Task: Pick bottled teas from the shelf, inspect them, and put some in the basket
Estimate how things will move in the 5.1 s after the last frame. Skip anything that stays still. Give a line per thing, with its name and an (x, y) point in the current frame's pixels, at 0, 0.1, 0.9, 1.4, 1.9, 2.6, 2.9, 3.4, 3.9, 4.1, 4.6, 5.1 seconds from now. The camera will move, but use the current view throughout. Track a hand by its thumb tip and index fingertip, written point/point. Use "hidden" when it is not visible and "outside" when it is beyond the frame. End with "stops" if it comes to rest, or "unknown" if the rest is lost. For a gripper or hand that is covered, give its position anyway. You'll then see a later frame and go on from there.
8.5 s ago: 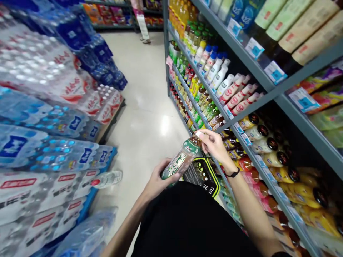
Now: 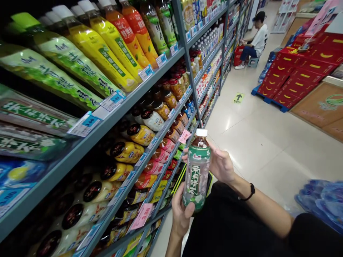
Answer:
green-labelled jasmine tea bottle with white cap: (197, 172) (195, 175) (202, 164) (213, 177) (208, 169) (209, 177) (208, 175) (203, 177) (198, 172) (198, 173) (200, 175) (201, 183)
left hand: (190, 201)/(185, 181) (180, 198)/(187, 180) (196, 190)/(191, 170) (202, 198)/(205, 179) (210, 195)/(197, 177) (213, 205)/(211, 188) (210, 205)/(206, 184) (195, 198)/(201, 186) (199, 192)/(194, 180) (202, 193)/(195, 183) (204, 195)/(195, 185) (193, 197)/(205, 192)
right hand: (213, 149)/(195, 138) (207, 155)/(195, 136) (211, 148)/(203, 135) (217, 142)/(196, 145) (216, 144)/(198, 146) (216, 173)/(201, 156) (219, 169)/(203, 155) (213, 155)/(192, 155) (200, 170)/(193, 146) (199, 178)/(193, 148) (201, 181)/(192, 149) (206, 151)/(195, 138)

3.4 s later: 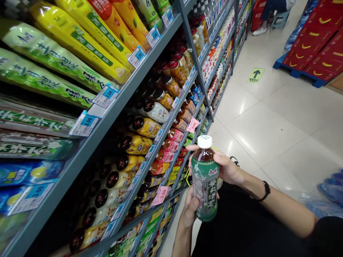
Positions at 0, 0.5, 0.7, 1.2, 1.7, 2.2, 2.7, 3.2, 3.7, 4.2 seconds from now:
green-labelled jasmine tea bottle with white cap: (205, 180) (198, 174) (199, 176) (201, 178) (202, 187) (202, 174) (199, 168) (199, 167) (200, 175) (199, 177)
left hand: (196, 200)/(206, 183) (202, 194)/(198, 178) (205, 194)/(197, 182) (207, 196)/(198, 184) (193, 200)/(209, 192) (185, 199)/(191, 171) (181, 183)/(185, 172) (180, 179)/(187, 174) (183, 184)/(200, 190) (185, 185)/(195, 211)
right hand: (214, 160)/(189, 157) (197, 179)/(191, 147) (196, 188)/(190, 149) (199, 192)/(190, 151) (206, 153)/(194, 135) (207, 139)/(209, 144) (214, 144)/(216, 150) (214, 137)/(220, 150) (213, 142)/(222, 153) (207, 142)/(210, 150)

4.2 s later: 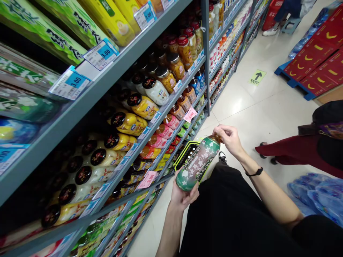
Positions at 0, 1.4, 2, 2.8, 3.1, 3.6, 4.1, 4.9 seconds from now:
green-labelled jasmine tea bottle with white cap: (199, 162) (203, 168) (197, 168) (200, 175) (202, 174) (202, 176) (193, 171) (189, 173)
left hand: (181, 169)/(189, 195) (191, 173)/(199, 172) (184, 171)/(203, 171) (189, 178)/(201, 179) (193, 180)/(205, 174) (191, 177)/(210, 180) (189, 174)/(199, 173) (182, 173)/(192, 180)
right hand: (213, 128)/(214, 137) (205, 130)/(208, 139) (208, 130)/(208, 138) (207, 136)/(204, 139) (209, 134)/(208, 139) (205, 134)/(212, 140) (206, 137)/(204, 142) (205, 137)/(202, 143)

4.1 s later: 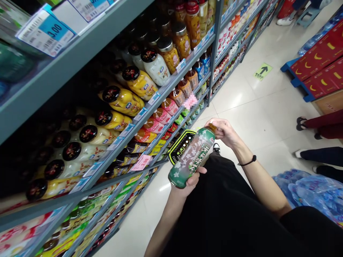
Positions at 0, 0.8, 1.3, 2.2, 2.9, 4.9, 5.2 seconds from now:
green-labelled jasmine tea bottle with white cap: (193, 156) (189, 157) (201, 156) (196, 143) (194, 141) hidden hidden
left hand: (188, 159)/(199, 158) (181, 157)/(191, 165) (198, 170)/(197, 154) (194, 191)/(198, 192) (195, 187)/(198, 189) unknown
right hand: (210, 122)/(206, 128) (210, 121)/(205, 129) (209, 151)/(208, 148) (195, 143)/(197, 142) (192, 140)/(193, 138) unknown

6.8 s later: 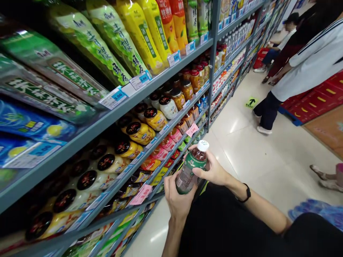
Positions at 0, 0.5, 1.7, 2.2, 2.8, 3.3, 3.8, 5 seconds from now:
green-labelled jasmine tea bottle with white cap: (191, 169) (189, 170) (178, 182) (131, 192) (87, 246) outside outside (52, 232)
left hand: (192, 177)/(182, 172) (189, 178)/(177, 173) (171, 193)/(182, 186) (120, 196)/(128, 177) unknown
right hand: (192, 171)/(190, 150) (190, 178)/(187, 152) (194, 156)/(182, 151) (165, 174)/(148, 170) (145, 219)/(150, 191) (141, 214)/(137, 209) (148, 228)/(152, 187) (121, 244)/(106, 206)

